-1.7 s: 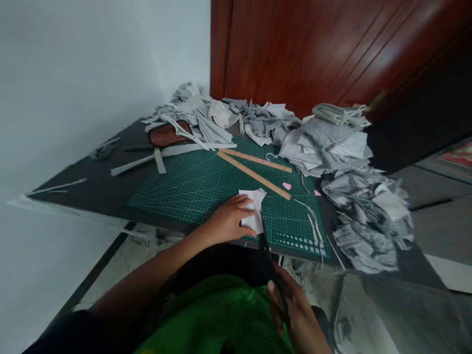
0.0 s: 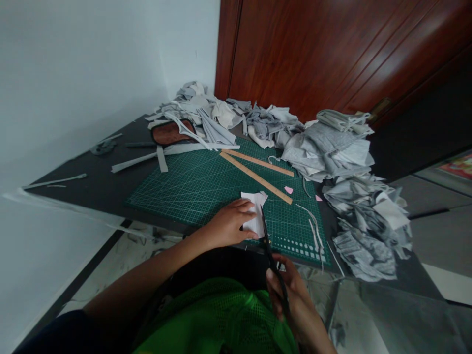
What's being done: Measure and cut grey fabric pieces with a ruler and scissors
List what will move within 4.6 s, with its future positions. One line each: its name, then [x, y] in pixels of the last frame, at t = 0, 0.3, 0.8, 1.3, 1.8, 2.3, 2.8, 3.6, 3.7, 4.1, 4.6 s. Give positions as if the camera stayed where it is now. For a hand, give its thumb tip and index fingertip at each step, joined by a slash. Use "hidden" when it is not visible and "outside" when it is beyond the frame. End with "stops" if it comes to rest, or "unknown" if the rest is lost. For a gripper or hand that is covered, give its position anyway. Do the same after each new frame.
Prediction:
black tailor's scissors: [269, 251] [268, 251] [268, 251] [268, 251] [268, 252] [268, 251] [267, 243] [265, 242] [265, 242] [265, 243] [266, 239]
right hand: [267, 266]/[267, 259] [266, 266]/[265, 258] [265, 267]/[265, 261] [265, 268]/[265, 260] [267, 270]/[267, 260] [268, 271]/[266, 263] [267, 253]/[267, 250] [263, 253]/[264, 249] [263, 253]/[264, 249] [262, 254]/[264, 249] [268, 246]/[268, 247]

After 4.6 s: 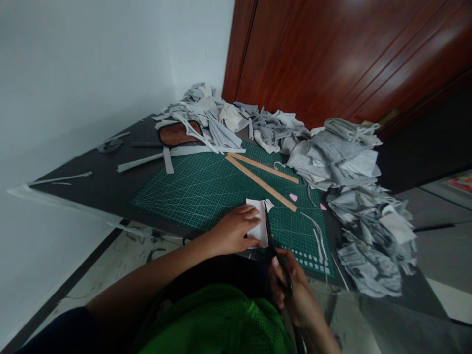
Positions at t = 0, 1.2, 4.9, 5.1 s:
black tailor's scissors: [272, 248] [288, 253] hidden [273, 283]
small light grey fabric rectangle: [257, 222] [256, 219] [244, 224] [244, 224]
thin fabric offcut with triangular end: [269, 206] [283, 214] [314, 225] [314, 225]
left hand: [261, 245]/[260, 231] [261, 241]/[261, 221] [261, 235]/[265, 221] [260, 234]/[265, 221]
right hand: [275, 256]/[272, 256] [299, 271]/[293, 268] unknown

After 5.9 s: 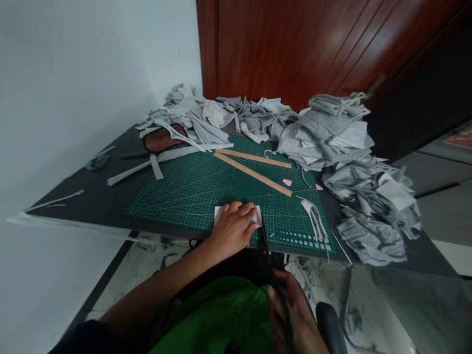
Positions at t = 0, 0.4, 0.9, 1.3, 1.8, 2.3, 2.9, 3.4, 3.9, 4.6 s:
black tailor's scissors: [268, 259] [268, 259] [268, 259] [268, 257] [266, 247] [267, 249] [267, 251] [268, 248] [267, 243] [311, 252]
right hand: [270, 284]/[265, 275] [269, 285]/[265, 275] [269, 286]/[267, 276] [274, 283]/[268, 276] [269, 268]/[267, 262] [267, 271]/[264, 263] [267, 272]/[266, 263] [273, 269]/[271, 264] [268, 264]/[269, 257] [313, 269]/[312, 264]

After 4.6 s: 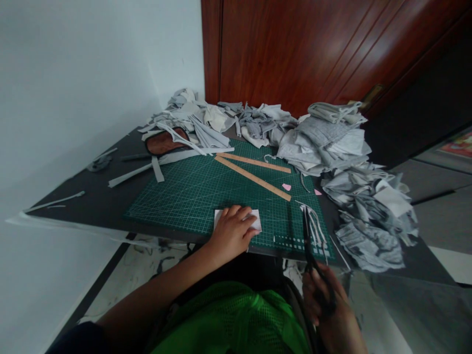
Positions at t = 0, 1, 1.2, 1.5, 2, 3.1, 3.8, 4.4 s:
black tailor's scissors: [310, 258] hidden hidden hidden [275, 272] [262, 264] stops
small light grey fabric rectangle: [238, 220] [235, 211] [236, 212] [236, 219] [231, 215] stops
left hand: [257, 232]/[256, 225] [256, 229]/[249, 225] [251, 227]/[247, 215] [237, 232]/[233, 240] [235, 234]/[251, 232] [246, 253]/[250, 219] [245, 260]/[251, 222] [247, 262]/[251, 221]

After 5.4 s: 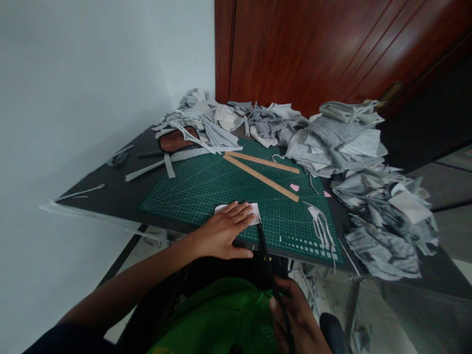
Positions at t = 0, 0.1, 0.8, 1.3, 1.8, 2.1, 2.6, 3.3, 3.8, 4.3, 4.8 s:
black tailor's scissors: [268, 264] [269, 264] [266, 252] [267, 253] [266, 253] [267, 254] [267, 251] [266, 246] stops
left hand: [253, 259]/[258, 218] [253, 258]/[256, 214] [251, 264]/[256, 212] [251, 268]/[256, 213] [252, 269]/[255, 213] [252, 269]/[256, 213] [252, 269]/[254, 212] [253, 266]/[254, 211] [252, 269]/[254, 211] [251, 264]/[254, 212] [251, 264]/[255, 214]
right hand: [274, 295]/[271, 286] [275, 294]/[272, 288] [270, 273]/[268, 269] [270, 275]/[265, 271] [270, 277]/[267, 272] [270, 279]/[266, 272] [277, 274]/[271, 272] [268, 265]/[268, 262] [266, 267]/[265, 261] [272, 262]/[271, 261] [272, 263]/[270, 260]

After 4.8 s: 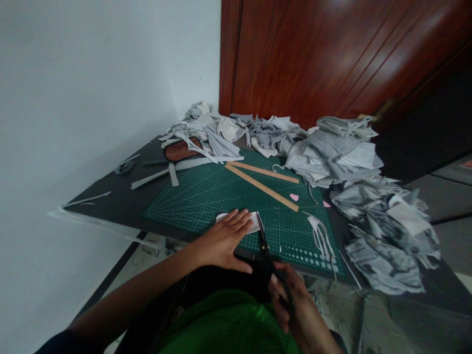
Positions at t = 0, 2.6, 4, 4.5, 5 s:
black tailor's scissors: [266, 252] hidden [282, 287] stops
left hand: [251, 273]/[256, 223] [239, 232]/[262, 240] [243, 232]/[262, 238] [245, 233]/[261, 238] [248, 234]/[258, 232]

